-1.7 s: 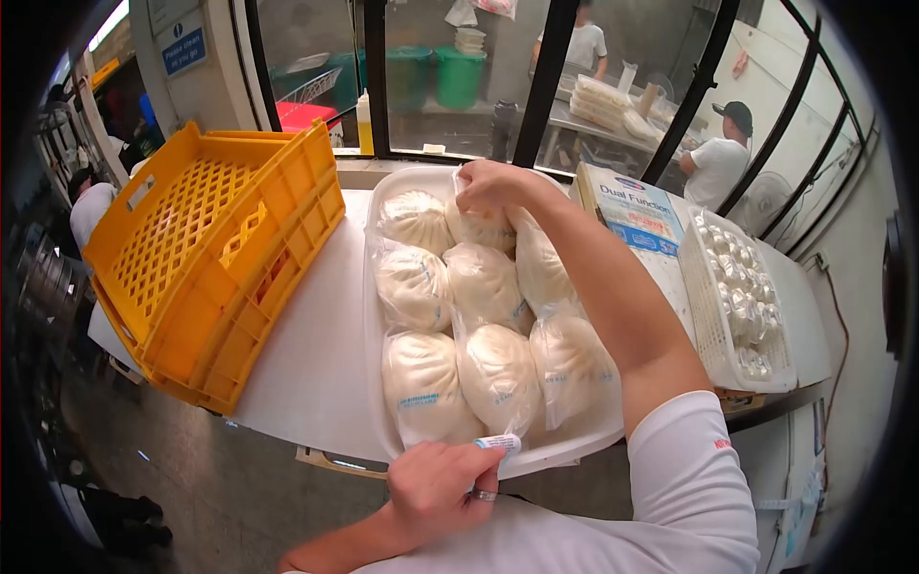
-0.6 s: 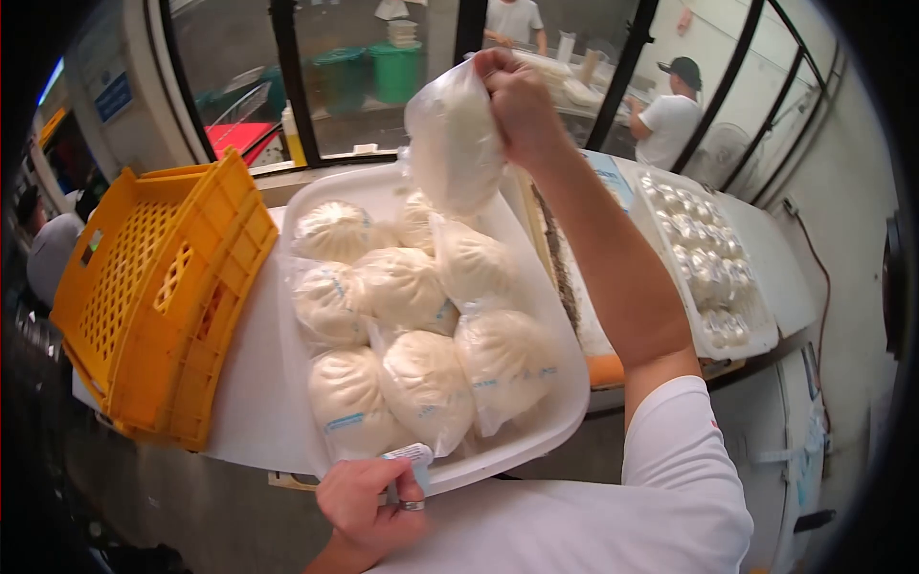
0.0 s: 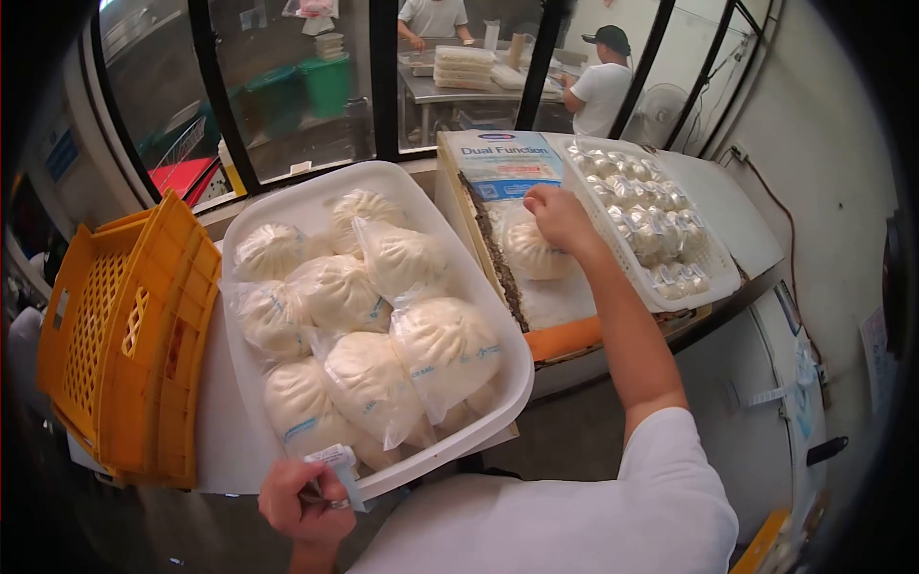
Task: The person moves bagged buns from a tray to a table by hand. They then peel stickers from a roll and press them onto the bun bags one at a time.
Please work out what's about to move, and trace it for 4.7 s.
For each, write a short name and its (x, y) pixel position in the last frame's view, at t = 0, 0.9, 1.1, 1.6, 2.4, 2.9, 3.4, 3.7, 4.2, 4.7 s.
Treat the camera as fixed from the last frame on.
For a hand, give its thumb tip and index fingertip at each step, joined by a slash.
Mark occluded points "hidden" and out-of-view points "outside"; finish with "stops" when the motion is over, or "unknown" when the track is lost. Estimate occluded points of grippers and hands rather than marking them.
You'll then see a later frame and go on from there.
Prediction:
bagged white bun: (270, 251) (270, 251) (270, 251) (270, 251) (260, 236) (571, 152) (571, 181) (571, 199) stops
bagged white bun: (363, 217) (363, 217) (363, 217) (363, 217) (363, 217) (363, 217) (363, 217) (352, 222) (349, 218) (519, 98)
white basket of small buns: (643, 220) (655, 202) (657, 197) stops
sticker roll with blue backing: (332, 461) (331, 462) (332, 460) (328, 464) (318, 463) (327, 464) (371, 448) (359, 455) (353, 457) (366, 450)
left hand: (322, 471)/(315, 469) (322, 474)/(312, 471) (324, 472)/(316, 472) (323, 481)/(318, 476) (328, 480)/(314, 474) (324, 476)/(314, 474) (360, 459)/(358, 447) (354, 467)/(346, 457) (353, 471)/(347, 457) (349, 460)/(356, 446)
right hand: (529, 202)/(532, 201) (671, 248)/(680, 245) (688, 242)/(695, 246) (453, 176)/(461, 148) (262, 226)/(261, 216) (588, 130)/(573, 135) (477, 135)/(477, 128) (322, 221)/(365, 215) (339, 242)/(329, 216) (561, 79)/(538, 81)

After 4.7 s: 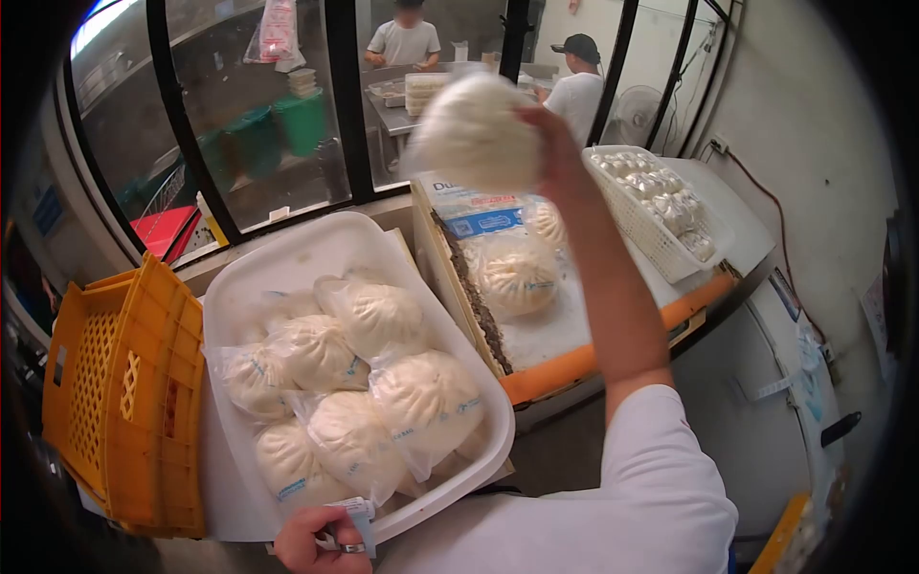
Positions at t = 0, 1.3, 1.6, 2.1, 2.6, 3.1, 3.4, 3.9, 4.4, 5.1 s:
bagged white bun: (475, 136) (593, 281) stops
bagged white bun: (382, 317) (382, 317) (382, 317) (382, 317) (382, 317) (396, 334) (388, 318) (358, 244) (526, 159) (494, 207)
bagged white bun: (257, 379) (257, 379) (261, 389) (252, 398) (253, 376) stops
right hand: (517, 110)/(495, 114) (251, 359)/(262, 314) (246, 381)/(269, 358) (213, 385)/(246, 366) (283, 354)/(288, 312) (400, 336)/(340, 330) (394, 322)/(360, 308) (347, 247)/(344, 240) (538, 132)/(526, 141) (484, 186)/(489, 175)

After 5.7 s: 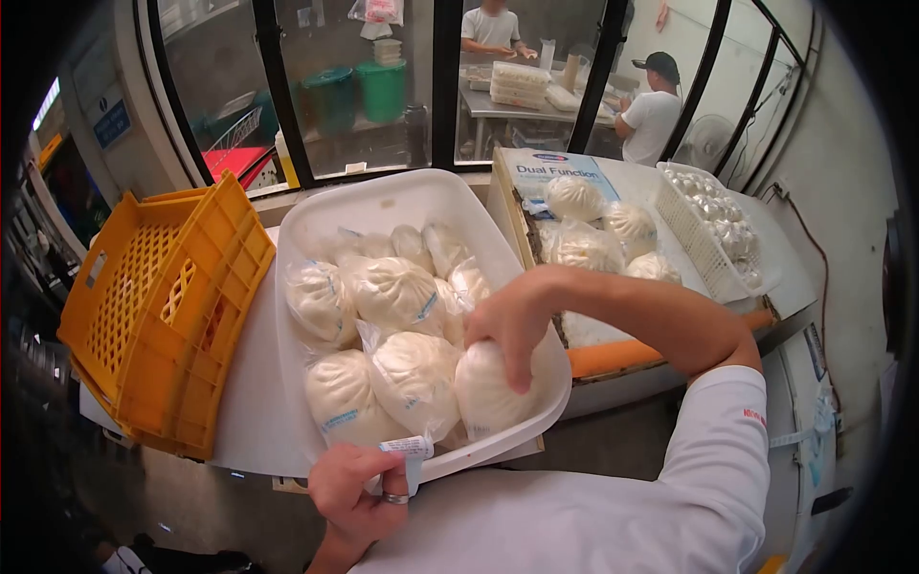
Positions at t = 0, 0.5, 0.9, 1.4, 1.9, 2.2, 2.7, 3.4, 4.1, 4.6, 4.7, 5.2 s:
bagged white bun: (498, 383) (527, 260) (637, 157) (612, 185) stops
sticker roll with blue backing: (406, 448) (407, 444) (396, 445) (386, 445) (357, 417) (329, 394) (372, 429) (387, 432) (409, 444) (403, 433) (404, 428) (388, 409)
small white printed sticker: hidden hidden hidden hidden hidden hidden hidden hidden hidden (413, 434) (412, 453) (346, 208)
left hand: (390, 461)/(393, 459) (389, 456)/(392, 455) (378, 461)/(371, 457) (365, 458)/(362, 454) (335, 430)/(320, 408) (325, 413)/(305, 378) (365, 435)/(326, 407) (378, 440)/(358, 415) (405, 455)/(385, 422) (397, 452)/(393, 426) (389, 449)/(385, 424) (392, 444)/(374, 407)
right hand: (527, 389)/(477, 369) (555, 249)/(525, 237) (645, 137)/(643, 144) (621, 177)/(623, 174) (431, 312)/(409, 276) (353, 408)/(336, 373) (385, 440)/(369, 417) (403, 432)/(396, 421) (430, 449)/(419, 436) (429, 429)/(420, 434) (433, 441)/(420, 451) (335, 204)/(343, 209)

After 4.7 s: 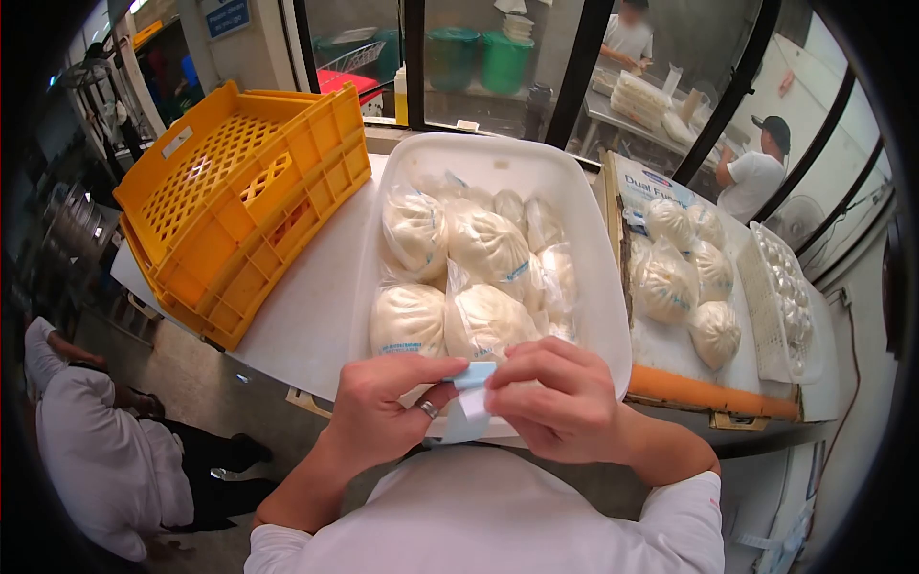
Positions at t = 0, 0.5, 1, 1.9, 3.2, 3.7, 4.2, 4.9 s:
bagged white bun: (415, 234) (415, 234) (409, 267) (410, 258) stops
sticker roll with blue backing: (474, 375) (465, 351) (459, 337) (460, 332) (424, 340) (439, 332) (424, 375) (308, 160)
small white printed sticker: (474, 402) (464, 151) (421, 220) (414, 200) stops
left hand: (448, 392)/(459, 364) (454, 387)/(453, 344) (446, 382)/(452, 335) (448, 381)/(452, 330) (416, 356)/(392, 303) (427, 354)/(401, 287) (409, 400)/(367, 303) (239, 177)/(228, 127)
right hand: (504, 395)/(495, 399) (461, 145)/(466, 153) (406, 229)/(425, 217) (416, 196)/(421, 183) (505, 343)/(491, 297) (481, 386)/(479, 315) (557, 354)/(516, 327) (545, 400)/(494, 409)

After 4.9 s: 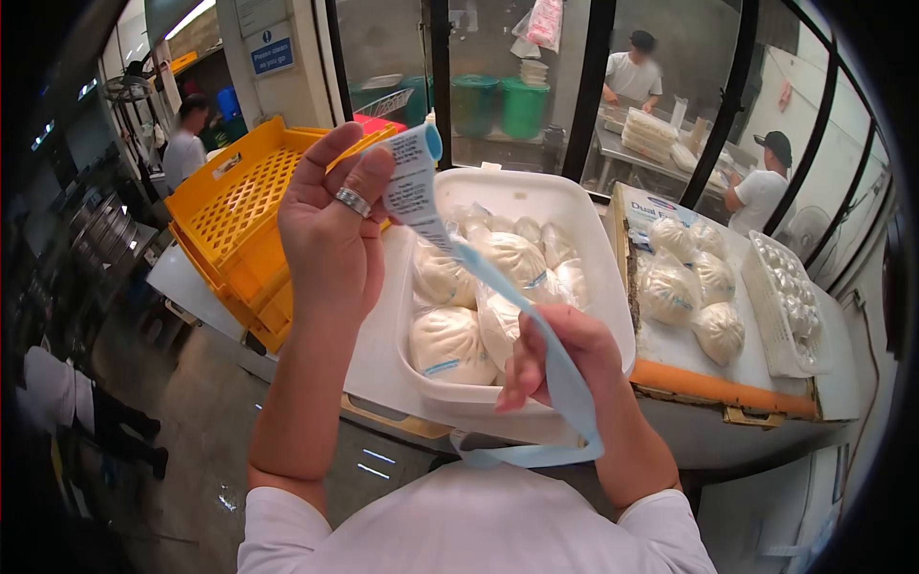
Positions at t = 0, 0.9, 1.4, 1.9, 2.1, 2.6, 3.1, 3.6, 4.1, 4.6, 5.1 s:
sticker roll with blue backing: (409, 149) (485, 237) (481, 285) (461, 279) (471, 304) (472, 303) (466, 294) (453, 274) (448, 277) (456, 276) (444, 276)
small white printed sticker: hidden hidden (486, 292) (486, 307) (523, 183) (470, 219) (475, 225) stops
small white printed sticker: hidden hidden hidden hidden hidden hidden hidden hidden hidden (451, 274) (487, 212)
left hand: (375, 151)/(357, 129) (466, 254)/(439, 188) (462, 293)/(468, 253) (441, 292)/(443, 274) (458, 317)/(455, 299) (455, 329)/(457, 300) (456, 311)/(452, 275) (445, 293)/(428, 257) (437, 292)/(436, 269) (430, 279)/(447, 271) (429, 284)/(429, 268)
right hand: (548, 318)/(513, 328) (499, 273)/(518, 214) (500, 298)/(494, 278) (505, 308)/(503, 297) (526, 183)/(529, 183) (479, 222)/(474, 223) (469, 201)/(476, 194) (467, 288)/(457, 252) (461, 293)/(458, 263) (474, 287)/(463, 268) (494, 220)/(491, 210)

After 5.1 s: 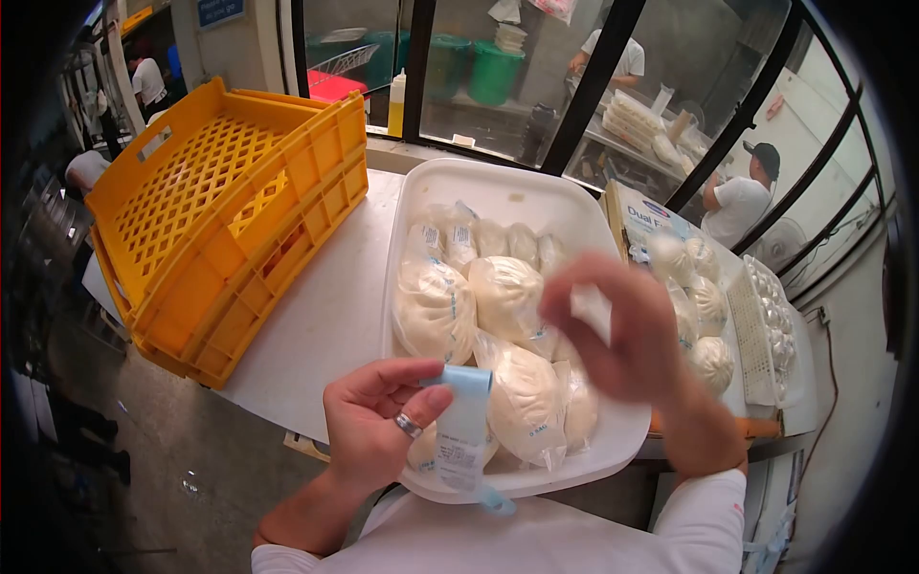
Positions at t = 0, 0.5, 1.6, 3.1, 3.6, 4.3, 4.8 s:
sticker roll with blue backing: (461, 380) (474, 394) (464, 376) (459, 385) (448, 365) (463, 393) (500, 408)
small white printed sticker: (553, 317) (488, 229) (496, 236) stops
small white printed sticker: hidden hidden (475, 402) (522, 234) (529, 245) stops
left hand: (439, 394)/(435, 363) (458, 410)/(454, 383) (440, 399)/(435, 362) (452, 399)/(440, 372) (439, 381)/(422, 355) (466, 411)/(449, 358) (489, 421)/(480, 368)
right hand: (551, 316)/(554, 307) (495, 230)/(495, 226) (485, 424)/(490, 397) (527, 242)/(529, 238) (514, 211)/(525, 206) (493, 459)/(484, 436) (519, 458)/(515, 439)

